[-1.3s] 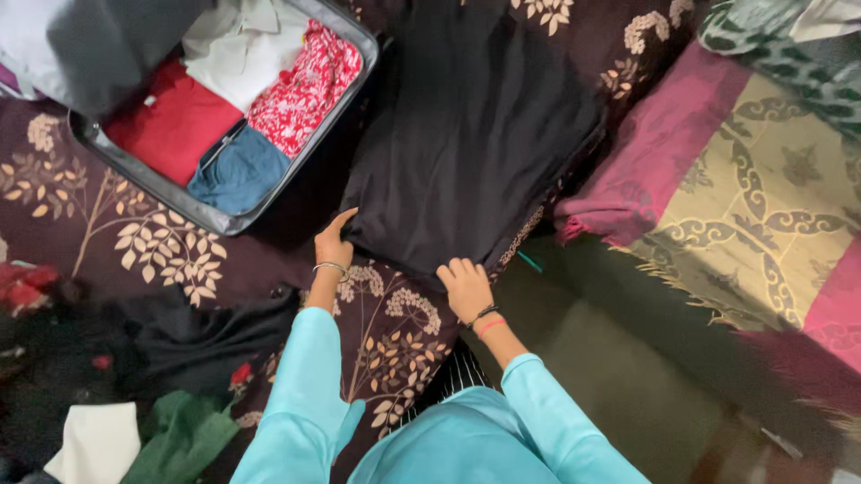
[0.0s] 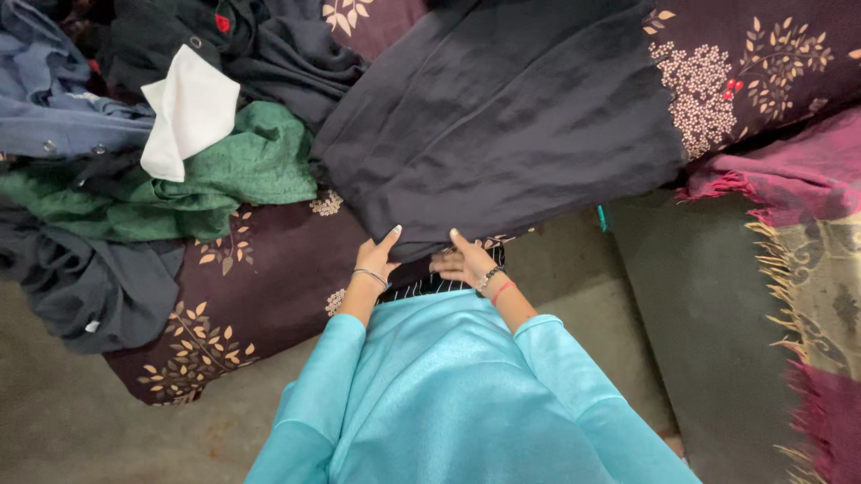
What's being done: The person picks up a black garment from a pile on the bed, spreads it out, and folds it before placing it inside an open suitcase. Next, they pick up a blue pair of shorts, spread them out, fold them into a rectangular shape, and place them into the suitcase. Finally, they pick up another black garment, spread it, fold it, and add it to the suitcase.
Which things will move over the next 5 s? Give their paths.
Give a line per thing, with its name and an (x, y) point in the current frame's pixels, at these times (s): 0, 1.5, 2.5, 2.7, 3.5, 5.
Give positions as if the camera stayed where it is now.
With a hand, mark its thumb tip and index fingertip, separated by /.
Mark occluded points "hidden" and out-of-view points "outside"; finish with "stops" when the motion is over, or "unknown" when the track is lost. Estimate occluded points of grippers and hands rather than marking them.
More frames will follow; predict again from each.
black garment: (498, 128) (482, 75) (487, 62) (485, 67) (489, 55) (487, 58)
left hand: (396, 229)/(395, 230) (364, 143)/(332, 148) (399, 122)/(389, 123) (396, 125)/(388, 124) (391, 126)/(385, 126) (384, 123)/(381, 126)
right hand: (454, 232)/(442, 248) outside (555, 51)/(542, 27) (558, 30)/(556, 28) outside outside

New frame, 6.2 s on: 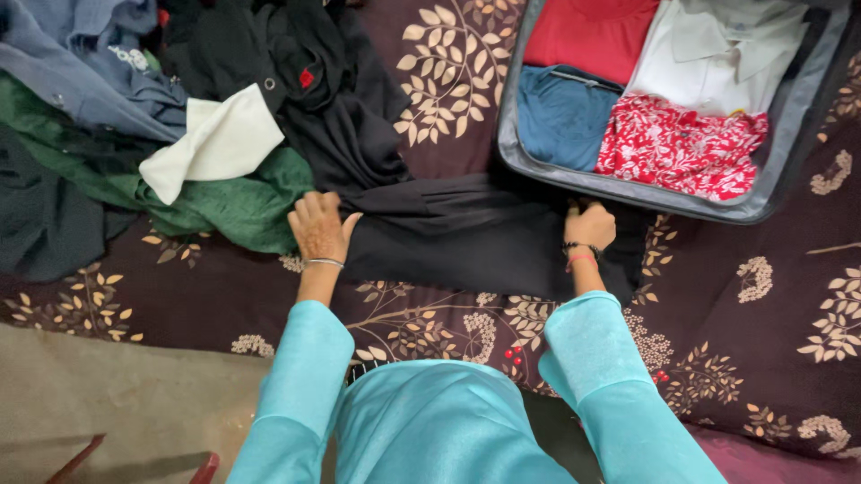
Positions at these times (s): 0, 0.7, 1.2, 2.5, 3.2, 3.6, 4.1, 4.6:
black garment: (478, 239) (472, 242) (440, 289) (398, 326) (463, 290) (469, 265) (472, 273) (499, 281)
left hand: (359, 215)/(337, 203) (352, 244)/(307, 239) (302, 335)/(296, 333) (281, 373)/(274, 356) (418, 326)/(411, 312) (432, 252)/(409, 224) (493, 238)/(456, 188) (519, 260)/(518, 191)
right hand: (572, 203)/(583, 204) (538, 213)/(555, 186) (499, 235)/(512, 210) (362, 341)/(351, 312) (543, 259)/(547, 231) (520, 283)/(566, 278) (533, 267)/(534, 265) (551, 289)/(563, 271)

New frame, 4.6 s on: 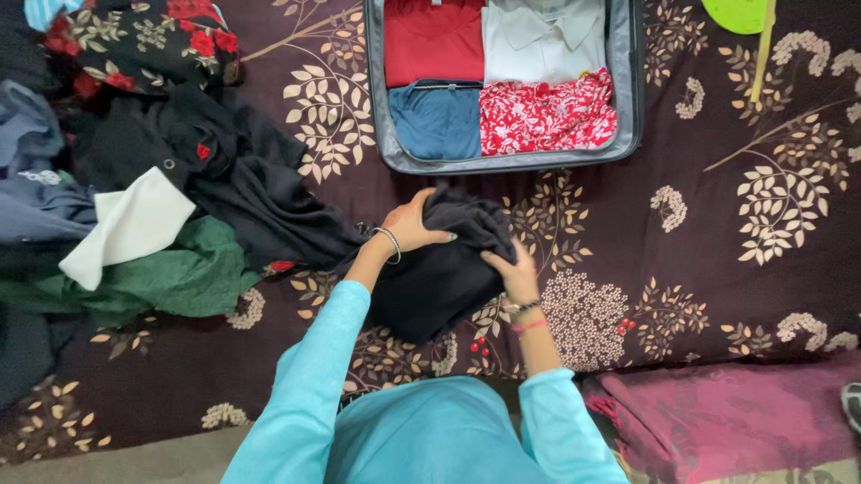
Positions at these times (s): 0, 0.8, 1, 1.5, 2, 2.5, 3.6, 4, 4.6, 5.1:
black garment: (441, 266) (454, 306) (458, 302) (457, 300) (459, 325) (473, 135) (422, 54) (438, 69) (444, 84) (442, 89)
left hand: (449, 241)/(430, 187) (396, 369)/(404, 347) (416, 335)/(405, 337) (424, 337)/(395, 311) (443, 337)/(425, 299) (448, 162)/(430, 114) (414, 133)/(373, 128) (379, 128)/(375, 106) (401, 14)/outside outside
right hand: (485, 255)/(492, 238) (436, 390)/(438, 369) (460, 352)/(464, 364) (455, 336)/(478, 324) (483, 342)/(492, 314) (513, 153)/(527, 112) (428, 64)/(443, 18) (392, 65)/(393, 21) (395, 65)/(396, 28) (396, 50)/(393, 18)

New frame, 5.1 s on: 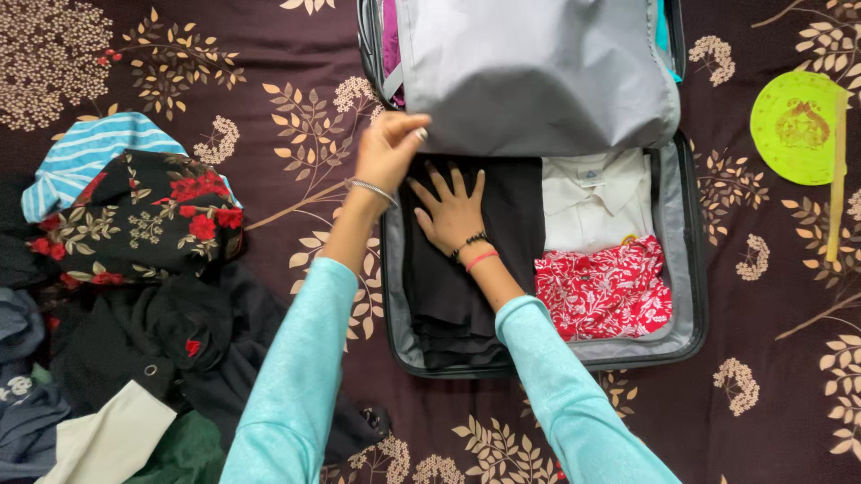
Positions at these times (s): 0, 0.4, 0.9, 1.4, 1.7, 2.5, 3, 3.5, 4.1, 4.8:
black garment: (471, 258) (471, 255) (472, 253) (485, 270) (481, 279) (435, 312) stops
blue shorts: (27, 397) (27, 397) (27, 397) (27, 397) (27, 397) (27, 397) (27, 397) (27, 397) (48, 381) (16, 420)
left hand: (425, 137)/(428, 124) (463, 217)/(464, 201) (487, 311)/(448, 250) (432, 353)/(435, 309) (441, 383)/(454, 357) outside outside outside outside outside
right hand: (417, 211)/(414, 180) (453, 202)/(458, 173) (464, 200)/(472, 160) (486, 350)/(468, 340) (470, 331)/(462, 330) outside outside outside outside/(12, 447) outside

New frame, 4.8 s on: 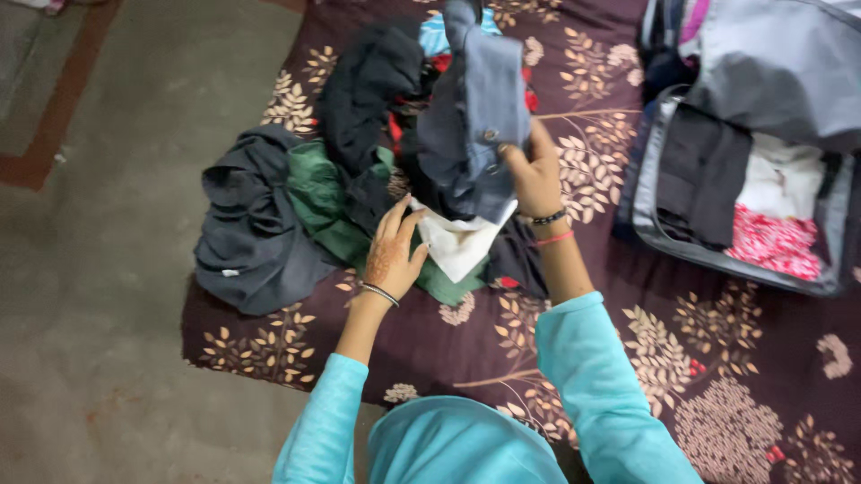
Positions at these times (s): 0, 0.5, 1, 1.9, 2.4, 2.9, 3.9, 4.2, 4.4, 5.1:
blue shorts: (474, 118) (601, 296) (600, 358) (551, 361) (602, 351) (528, 267) (557, 293) (549, 313) (556, 319) (540, 320)
left hand: (427, 245)/(420, 210) (559, 334)/(534, 262) (591, 363)/(574, 352) (540, 372)/(564, 353) (516, 308)/(499, 302) (470, 293)/(441, 283) (477, 325)/(457, 322) (481, 355)/(462, 344) (475, 362)/(457, 352) (467, 379)/(452, 367)
right hand: (505, 149)/(504, 118) (635, 325)/(622, 297) (626, 367)/(622, 342) (586, 382)/(574, 350) (745, 371)/(740, 348) (606, 330)/(609, 312) (691, 384)/(692, 363) (686, 423)/(669, 407) (673, 385)/(686, 371) (679, 369)/(685, 361)

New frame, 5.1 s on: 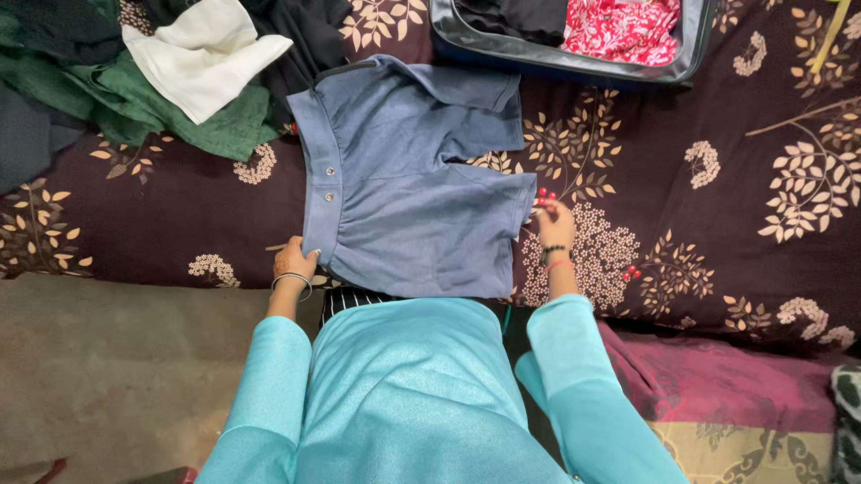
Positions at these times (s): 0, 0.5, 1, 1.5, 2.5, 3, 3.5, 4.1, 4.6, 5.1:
blue shorts: (410, 181) (415, 186) (417, 193) (417, 181) (417, 210) (412, 239) (419, 243) (409, 247) (413, 243) (427, 231)
left hand: (317, 252)/(302, 243) (310, 256)/(296, 253) (313, 245)/(291, 227) (335, 141)/(322, 105) (323, 208)/(284, 199) (315, 263)/(303, 246) (311, 273)/(292, 262) (330, 236)/(334, 207) (392, 204)/(405, 175) (430, 167)/(438, 141)
right hand: (539, 209)/(546, 199) (508, 299)/(521, 303) (521, 239)/(530, 225) (488, 124)/(515, 102) (509, 207)/(506, 195) (511, 294)/(517, 276) (500, 306)/(510, 287) (503, 220)/(505, 191) (503, 204)/(511, 192) (509, 199)/(524, 175)

